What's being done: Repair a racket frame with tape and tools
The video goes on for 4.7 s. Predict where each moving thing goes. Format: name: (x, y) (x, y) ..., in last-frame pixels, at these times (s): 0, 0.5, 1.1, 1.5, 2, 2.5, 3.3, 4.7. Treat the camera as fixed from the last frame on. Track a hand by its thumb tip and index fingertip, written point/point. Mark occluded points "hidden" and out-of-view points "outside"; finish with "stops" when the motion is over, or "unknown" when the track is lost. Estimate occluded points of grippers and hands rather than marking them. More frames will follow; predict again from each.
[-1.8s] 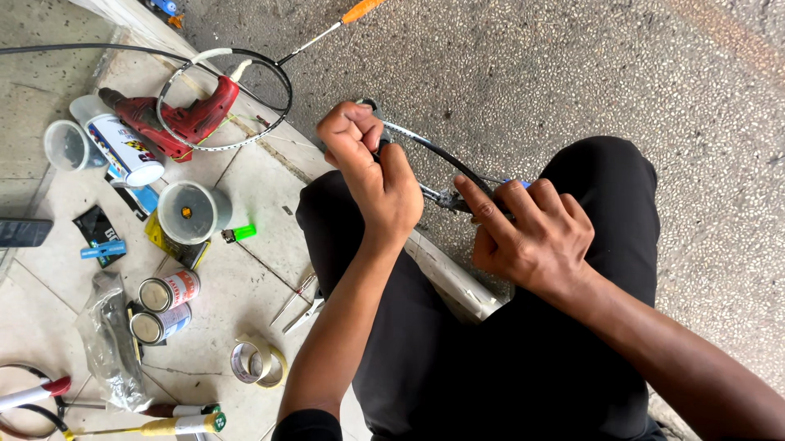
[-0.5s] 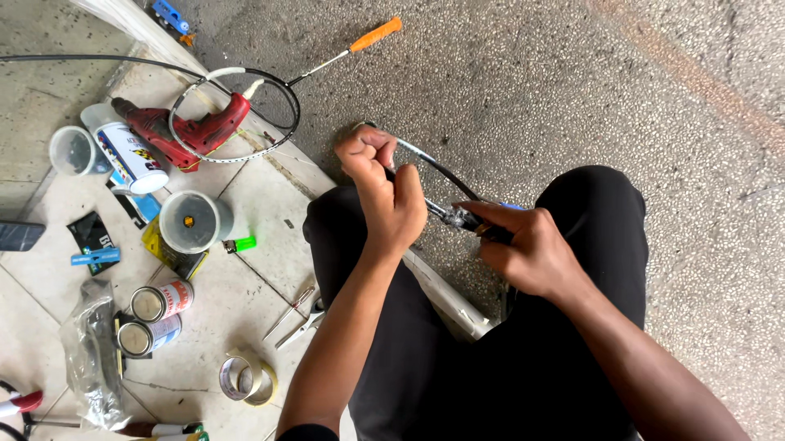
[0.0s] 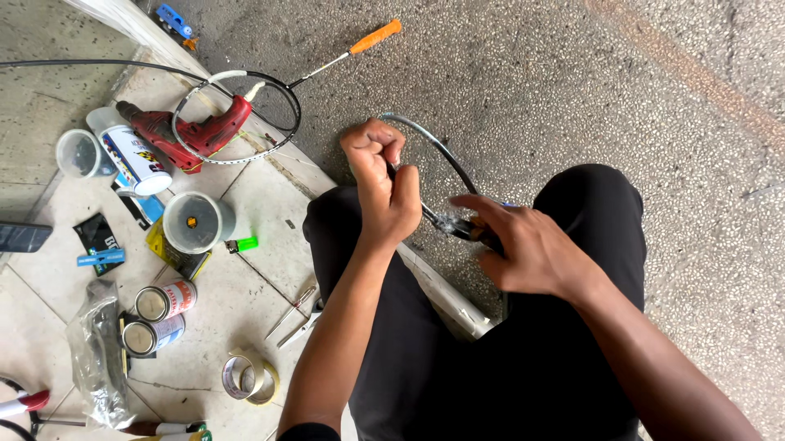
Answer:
black badminton racket with blue grip: (449, 159) (456, 171) (448, 172) (447, 157) (450, 175) (482, 100) (488, 78) (473, 70)
black and yellow cutting pliers: (476, 230) (478, 215) (473, 216) (471, 225) (511, 213) (567, 87) (524, 134) (512, 132)
left hand: (402, 169)/(388, 143) (398, 163)/(386, 142) (395, 166)/(382, 144) (408, 169)/(396, 148) (406, 155)/(391, 137) (459, 3)/outside (440, 44)/outside (431, 21)/outside
right hand: (490, 259)/(452, 203) (502, 242)/(473, 196) (489, 232)/(461, 197) (490, 247)/(459, 208) (513, 254)/(496, 185) (549, 115)/(543, 60) (531, 167)/(505, 88) (518, 160)/(515, 103)

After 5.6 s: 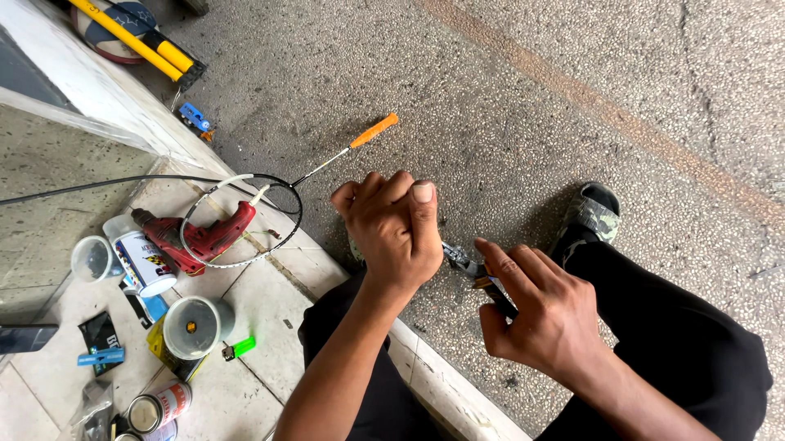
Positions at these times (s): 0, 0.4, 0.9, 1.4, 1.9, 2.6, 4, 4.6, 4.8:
black badminton racket with blue grip: (449, 252) (438, 251) (433, 243) (445, 252) (446, 258) (436, 253) (436, 263) (443, 263) (444, 262)
black and yellow cutting pliers: (488, 284) (478, 280) (471, 278) (491, 284) (486, 284) (472, 279) (479, 288) (469, 297) (469, 297)
left hand: (423, 184)/(428, 225) (417, 183)/(426, 214) (402, 175)/(415, 207) (422, 186)/(429, 205) (426, 192)/(434, 212) (411, 183)/(423, 202) (427, 204)/(426, 232) (440, 227)/(432, 255) (447, 228)/(431, 257)
right hand: (497, 300)/(478, 244) (487, 279)/(471, 249) (479, 284)/(467, 238) (508, 306)/(472, 246) (501, 298)/(471, 248) (486, 273)/(457, 243) (493, 303)/(463, 259) (481, 322)/(444, 295) (480, 310)/(439, 280)

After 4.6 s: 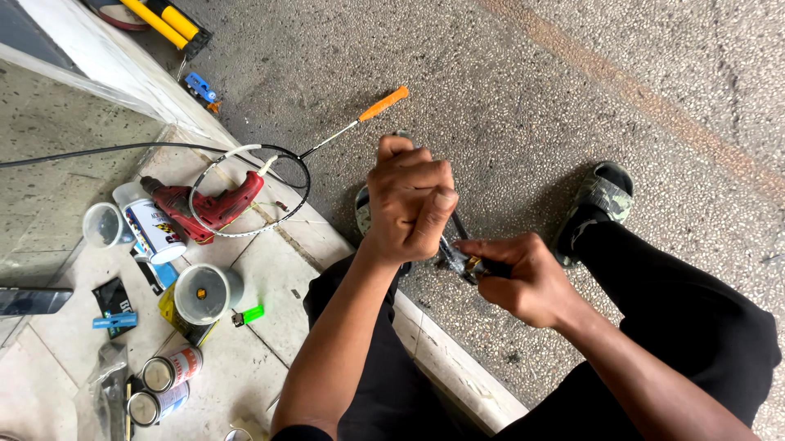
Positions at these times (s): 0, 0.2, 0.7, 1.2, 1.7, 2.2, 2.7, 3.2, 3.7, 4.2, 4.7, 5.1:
black badminton racket with blue grip: (455, 225) (456, 225) (453, 209) (484, 154) (494, 148) (537, 133) (511, 144) (499, 146) (497, 144) (493, 150) (493, 150) (489, 155)
black and yellow cutting pliers: (478, 266) (479, 265) (515, 236) (542, 219) (547, 213) (582, 194) (564, 205) (552, 210) (552, 209) (550, 213) (546, 213) (539, 221)
left hand: (454, 187)/(443, 219) (461, 188)/(442, 221) (424, 167)/(456, 147) (478, 197)/(494, 177) (494, 194)/(497, 181) (462, 203)/(467, 198) (505, 200)/(502, 158) (499, 188)/(504, 183) (474, 199)/(473, 189) (501, 185)/(498, 177) (497, 178)/(500, 174) (498, 178)/(509, 173)
right hand: (490, 290)/(453, 263) (489, 279)/(449, 248) (480, 258)/(480, 234) (499, 225)/(507, 218) (507, 214)/(515, 210) (539, 191)/(542, 191) (518, 203)/(525, 202) (510, 212)/(517, 211) (506, 207)/(512, 206) (507, 210)/(515, 207) (506, 208)/(513, 205) (495, 217)/(503, 214)

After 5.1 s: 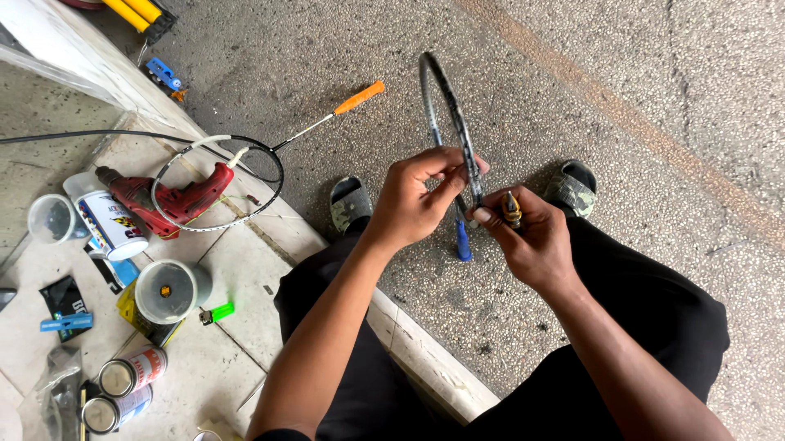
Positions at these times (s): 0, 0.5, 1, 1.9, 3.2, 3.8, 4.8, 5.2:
black badminton racket with blue grip: (465, 147) (449, 157) (440, 165) (444, 160) (463, 137) (622, 242) (623, 333) (624, 337)
black and yellow cutting pliers: (512, 213) (507, 219) (498, 228) (481, 230) (454, 222) (540, 324) (519, 344) (526, 328)
left hand: (473, 169)/(483, 165) (434, 164)/(450, 152) (454, 161)/(455, 145) (459, 167)/(459, 156) (429, 191)/(451, 189) (423, 229)/(459, 235) (488, 290)/(472, 301) (492, 300)/(469, 305)
right hand: (470, 209)/(477, 206) (464, 214)/(474, 210) (456, 224)/(463, 213) (487, 240)/(460, 190) (431, 231)/(432, 215) (519, 318)/(535, 298) (520, 368)/(520, 324) (511, 355)/(503, 297)

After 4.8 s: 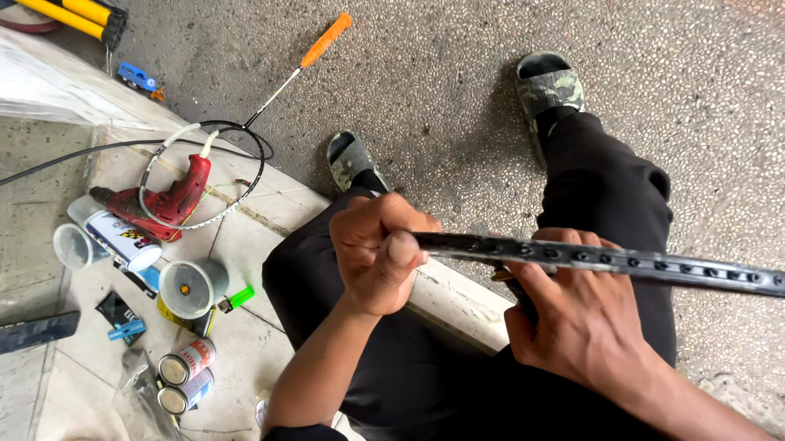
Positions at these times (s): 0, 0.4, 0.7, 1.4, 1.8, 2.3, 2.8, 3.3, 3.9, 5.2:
black badminton racket with blue grip: (601, 260) (604, 265) (592, 273) (578, 221) (572, 246) (575, 303) (579, 210) (575, 149) (579, 217) (557, 165)
black and yellow cutting pliers: (512, 282) (520, 261) (516, 253) (501, 272) (502, 281) (495, 261) (490, 273) (476, 278) (492, 278) (486, 292)
left hand: (405, 243)/(416, 254) (411, 255)/(411, 259) (418, 260)/(416, 265) (406, 250)/(424, 257) (414, 267)/(427, 263) (418, 296)/(422, 291) (392, 250)/(413, 252) (386, 216)/(400, 237) (393, 252)/(413, 258) (363, 184)/(393, 215)
right hand: (517, 307)/(507, 259) (509, 293)/(483, 232) (500, 276)/(481, 231) (504, 293)/(473, 252) (514, 293)/(462, 250) (504, 281)/(473, 226) (499, 297)/(486, 239) (487, 287)/(459, 245) (504, 304)/(484, 248) (499, 310)/(477, 254)

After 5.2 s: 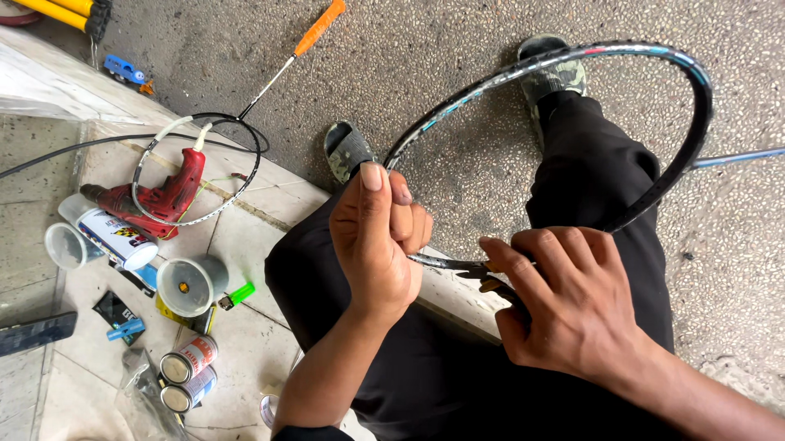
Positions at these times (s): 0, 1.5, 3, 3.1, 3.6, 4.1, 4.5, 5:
black badminton racket with blue grip: (577, 147) (590, 171) (529, 175) (534, 181) (527, 191) (522, 194) (495, 239) (399, 301)
black and yellow cutting pliers: (497, 283) (489, 266) (602, 259) (634, 240) (622, 257) (620, 272) (571, 270) (492, 322)
left hand: (368, 172)/(400, 205) (406, 245)/(425, 255) (371, 170)/(385, 166) (372, 181)/(395, 196) (334, 204)/(371, 244) (323, 216)/(366, 241) (389, 310)/(393, 323) (341, 317)/(329, 375)
right hand: (511, 302)/(488, 244) (506, 284)/(478, 235) (560, 267)/(579, 250) (574, 259)/(603, 237) (563, 276)/(595, 250) (555, 283)/(584, 255) (529, 294)/(547, 270) (524, 323)/(466, 303)

